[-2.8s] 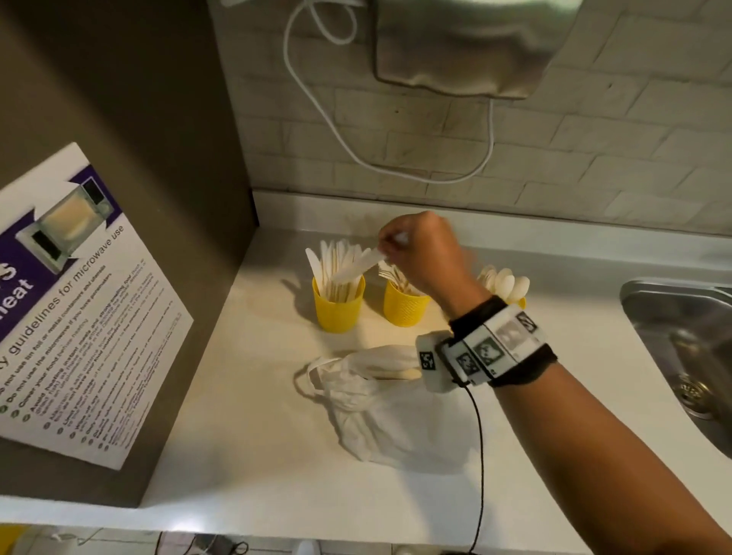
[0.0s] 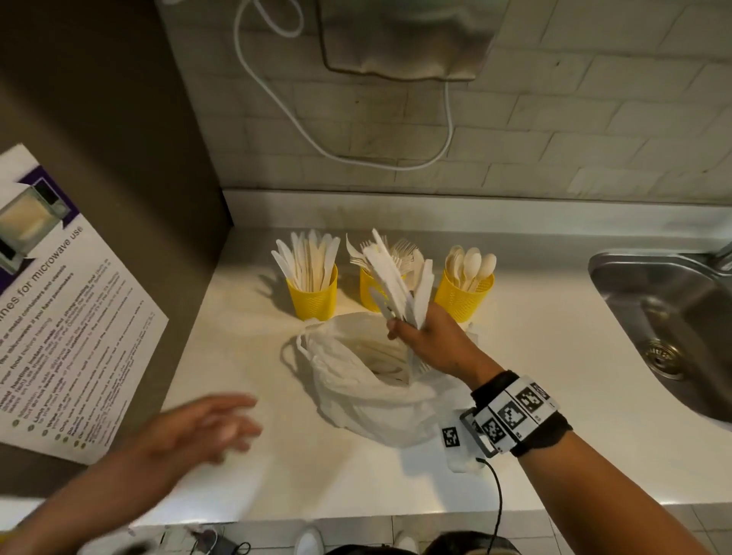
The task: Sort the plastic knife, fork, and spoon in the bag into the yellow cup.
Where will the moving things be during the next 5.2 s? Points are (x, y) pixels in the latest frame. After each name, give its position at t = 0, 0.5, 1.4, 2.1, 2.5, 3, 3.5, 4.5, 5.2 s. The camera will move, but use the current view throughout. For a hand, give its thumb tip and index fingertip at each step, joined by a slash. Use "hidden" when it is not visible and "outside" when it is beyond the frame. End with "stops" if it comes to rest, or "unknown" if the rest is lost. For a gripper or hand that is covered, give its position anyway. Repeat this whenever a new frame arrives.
bunch of white plastic cutlery: hidden (388, 283) (381, 286) (381, 325) (367, 330) (367, 334) (359, 337) (362, 347) (361, 340)
bunch of white plastic knives: hidden hidden hidden hidden (431, 300) (427, 300) (424, 304) (405, 296) (418, 289)

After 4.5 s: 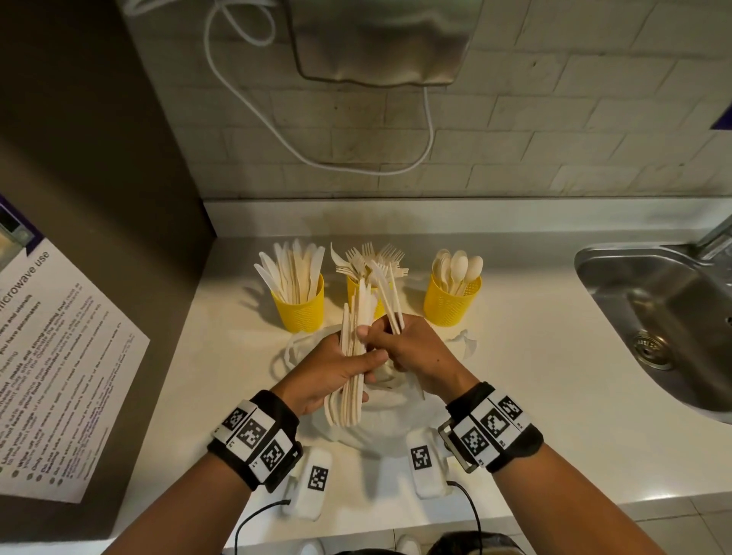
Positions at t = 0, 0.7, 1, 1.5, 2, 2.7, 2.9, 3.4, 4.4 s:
bunch of white plastic cutlery: (350, 360) (349, 352) (353, 349) (339, 342) (345, 340) (282, 322) (277, 328) (299, 363) (290, 350)
bunch of white plastic knives: (391, 307) (404, 298) (393, 302) (396, 300) (408, 295) (335, 496) (332, 492) (399, 327) (367, 308)
white plastic knife: hidden (378, 377) (355, 461) (355, 461) (355, 461) (352, 466) (349, 464) (365, 350) hidden
left hand: (386, 349)/(383, 334) (366, 341)/(375, 332) (374, 341)/(378, 332) (358, 337)/(359, 326) (364, 328)/(368, 316) (300, 312)/(302, 298) (296, 317)/(298, 302) (333, 344)/(328, 353) (319, 318)/(330, 329)
right hand: (358, 327)/(374, 342) (385, 311)/(386, 321) (378, 311)/(375, 325) (375, 312)/(378, 327) (398, 294)/(392, 303) (384, 494)/(353, 490) (381, 487)/(345, 477) (369, 345)/(374, 344) (368, 319)/(383, 326)

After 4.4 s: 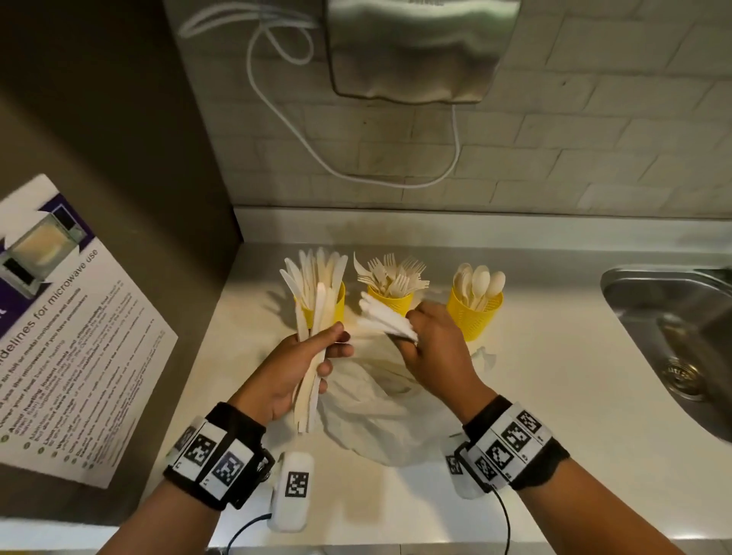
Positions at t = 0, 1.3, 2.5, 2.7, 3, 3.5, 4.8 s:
bunch of white plastic cutlery: (312, 355) (316, 358) (371, 356) (374, 366) (370, 370) (372, 376) (364, 357)
bunch of white plastic knives: hidden hidden (453, 313) (403, 314) (420, 322) (420, 325) (402, 321)
left hand: (341, 325)/(351, 336) (322, 329)/(332, 317) (385, 334)/(390, 325) (393, 343)/(393, 326) (393, 347)/(392, 337) (387, 341)/(390, 340) (377, 321)/(383, 317)
right hand: (389, 329)/(403, 337) (327, 335)/(349, 348) (440, 292)/(435, 304) (384, 320)/(383, 331) (414, 296)/(406, 310) (415, 295)/(406, 313) (379, 337)/(375, 337)

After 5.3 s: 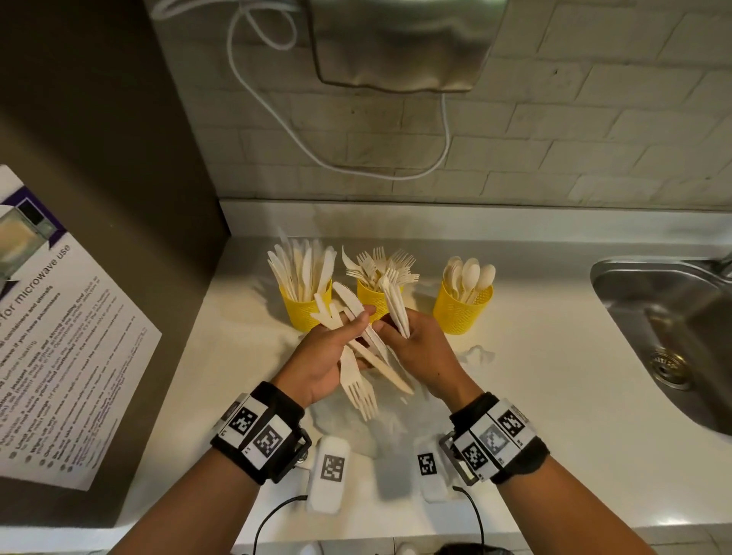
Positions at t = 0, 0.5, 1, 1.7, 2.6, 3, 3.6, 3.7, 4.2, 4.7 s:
bunch of white plastic cutlery: (355, 355) (351, 368) (340, 360) (333, 364) (293, 359) (237, 344) (236, 331) (236, 330) (215, 342) (288, 342)
bunch of white plastic knives: (396, 311) (408, 315) (390, 322) (391, 315) (308, 253) (301, 258) hidden hidden hidden hidden
left hand: (368, 317)/(377, 307) (371, 326)/(372, 327) (351, 310)/(360, 311) (327, 312)/(334, 321) (295, 366)/(310, 361) (265, 344)/(263, 337) (262, 327)/(262, 318) (262, 330)/(262, 320) (240, 338)/(240, 325) (294, 303)/(295, 291)
right hand: (378, 317)/(382, 333) (402, 316)/(403, 331) (362, 347)/(375, 352) (377, 317)/(372, 322) (282, 248)/(299, 268) (292, 263)/(305, 240) (278, 264)/(287, 226) (269, 266)/(282, 224) (288, 259)/(286, 239) (355, 266)/(345, 290)

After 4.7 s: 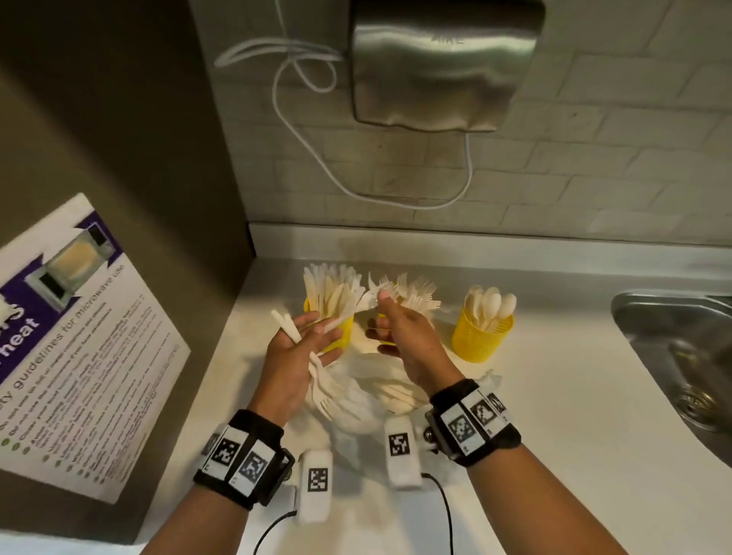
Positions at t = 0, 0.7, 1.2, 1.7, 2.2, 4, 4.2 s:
bunch of white plastic cutlery: (313, 364) (383, 385) (403, 343) (412, 321) (388, 316) hidden hidden
left hand: (321, 326)/(321, 314) (382, 352)/(388, 334) (388, 355)/(408, 353) (388, 337)/(405, 343) (399, 309)/(421, 327) unknown
right hand: (381, 292)/(370, 315) (397, 401)/(376, 372) (413, 352)/(401, 334) (401, 328)/(404, 336) (373, 361)/(369, 341) unknown

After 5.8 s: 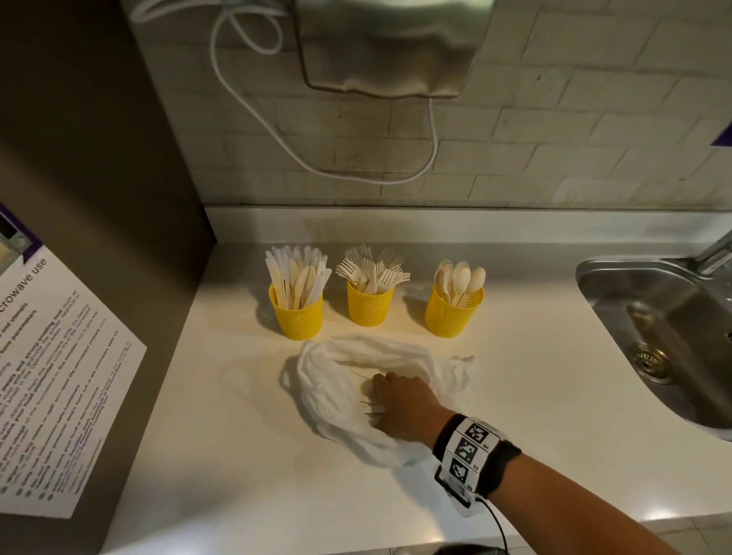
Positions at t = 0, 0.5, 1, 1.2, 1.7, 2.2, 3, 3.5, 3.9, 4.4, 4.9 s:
white plastic bag: hidden hidden hidden (366, 436) (365, 413) (393, 445) stops
bunch of plastic forks and spoons: hidden hidden hidden (354, 402) (361, 385) (397, 324) (384, 361) (349, 345) (332, 341) (357, 353) (369, 387)
white plastic spoon: hidden hidden hidden hidden hidden (409, 308) (392, 391) (373, 368) (371, 351) (451, 334) (428, 325)

